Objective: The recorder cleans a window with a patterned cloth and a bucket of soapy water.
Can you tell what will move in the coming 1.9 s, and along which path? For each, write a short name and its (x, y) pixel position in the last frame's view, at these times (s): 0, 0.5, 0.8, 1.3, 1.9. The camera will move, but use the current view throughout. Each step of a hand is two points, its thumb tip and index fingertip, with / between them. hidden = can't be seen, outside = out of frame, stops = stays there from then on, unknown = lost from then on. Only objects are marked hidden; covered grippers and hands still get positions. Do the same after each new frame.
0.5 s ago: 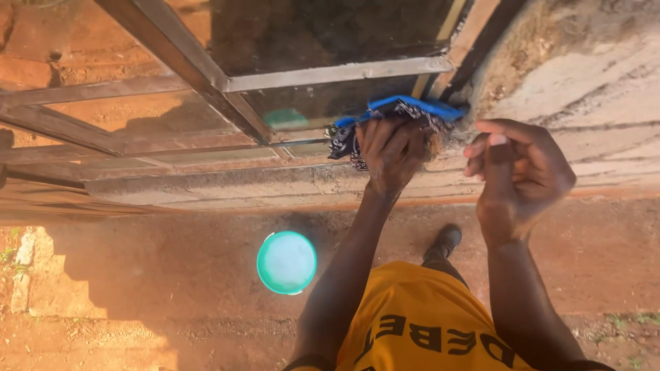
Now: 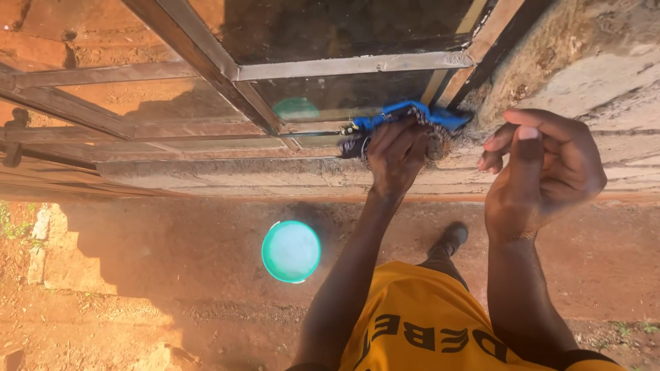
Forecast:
blue-edged patterned cloth: (407, 124) (393, 124) (350, 136) (312, 141) (278, 146)
left hand: (426, 129)/(428, 126) (411, 135)/(413, 127) (364, 139)/(361, 141) (333, 136)/(331, 128) (293, 146)/(287, 130)
right hand: (535, 126)/(518, 122) (464, 134)/(453, 135) (421, 140)/(412, 136) (369, 95)/(356, 83) (375, 98)/(364, 85)

